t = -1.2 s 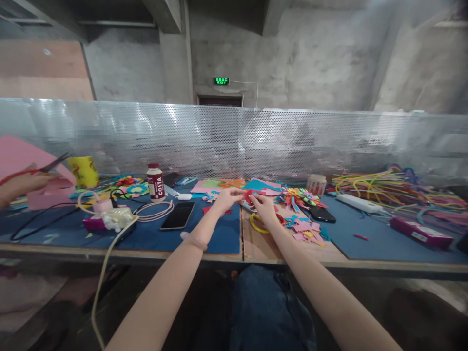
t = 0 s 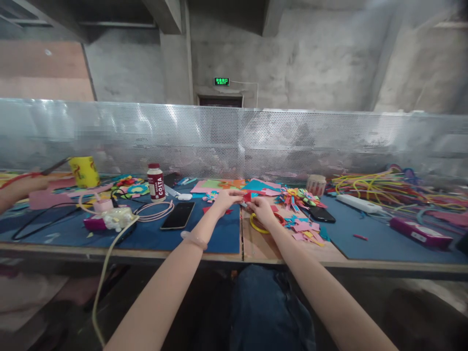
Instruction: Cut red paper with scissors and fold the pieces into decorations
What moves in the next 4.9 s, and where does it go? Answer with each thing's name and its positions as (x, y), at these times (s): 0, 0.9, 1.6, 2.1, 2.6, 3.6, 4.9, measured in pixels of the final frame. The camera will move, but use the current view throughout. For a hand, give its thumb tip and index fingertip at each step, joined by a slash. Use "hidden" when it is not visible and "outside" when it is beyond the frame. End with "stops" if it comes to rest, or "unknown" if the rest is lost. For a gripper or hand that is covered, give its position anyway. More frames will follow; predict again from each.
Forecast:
right hand: (245, 202)/(248, 209) (249, 199)/(249, 205) (252, 197)/(252, 202) (246, 200)/(250, 209) (247, 200)/(247, 208) (246, 203)/(245, 195) (252, 202)/(248, 199)

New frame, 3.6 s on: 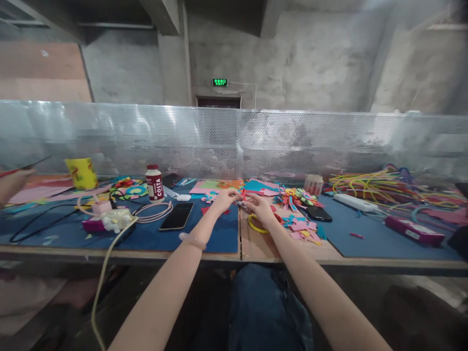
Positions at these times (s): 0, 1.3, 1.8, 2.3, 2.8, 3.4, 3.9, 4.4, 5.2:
folded red paper piece: (243, 196) (243, 203) (243, 204) (243, 203) (243, 205) (244, 206) (244, 207) (243, 206) (242, 202)
left hand: (244, 197)/(242, 200) (243, 198)/(244, 198) (246, 203)/(246, 201) (246, 205)/(245, 202) (245, 204)/(244, 199) (245, 207)/(247, 202) (247, 206)/(245, 208) (244, 203)/(243, 205) (245, 199)/(245, 199)
right hand: (244, 203)/(243, 195) (251, 202)/(247, 199) (246, 202)/(245, 202) (246, 203)/(245, 202) (245, 203)/(246, 201) (246, 204)/(245, 208) (246, 204)/(248, 209) (246, 203)/(245, 203) (245, 201)/(241, 202)

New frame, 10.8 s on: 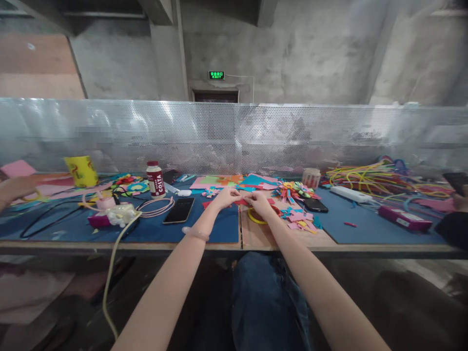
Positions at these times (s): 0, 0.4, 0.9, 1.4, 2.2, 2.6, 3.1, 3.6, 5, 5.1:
right hand: (245, 198)/(244, 201) (240, 201)/(241, 195) (242, 198)/(244, 196) (242, 198)/(239, 196) (248, 194)/(243, 196) (247, 196)/(244, 195) (246, 197)/(241, 193) (245, 200)/(239, 193) (246, 195)/(246, 198) (246, 195)/(246, 198)

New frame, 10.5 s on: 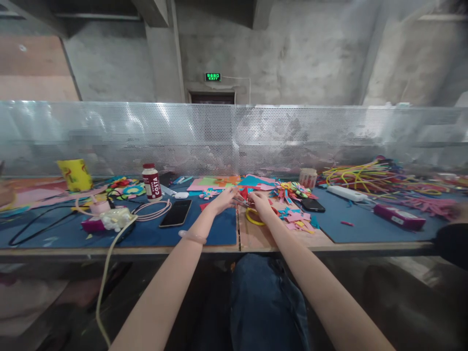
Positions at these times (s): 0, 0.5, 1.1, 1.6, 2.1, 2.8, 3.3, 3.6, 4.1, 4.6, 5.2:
left hand: (240, 190)/(242, 194) (244, 199)/(244, 195) (242, 198)/(245, 193) stops
right hand: (247, 194)/(249, 199) (246, 194)/(247, 198) (247, 194)/(246, 197) (247, 192)/(246, 196) (244, 195)/(244, 200) (244, 196)/(244, 201) (244, 198)/(243, 199) (243, 198)/(243, 200) (243, 196)/(241, 195) stops

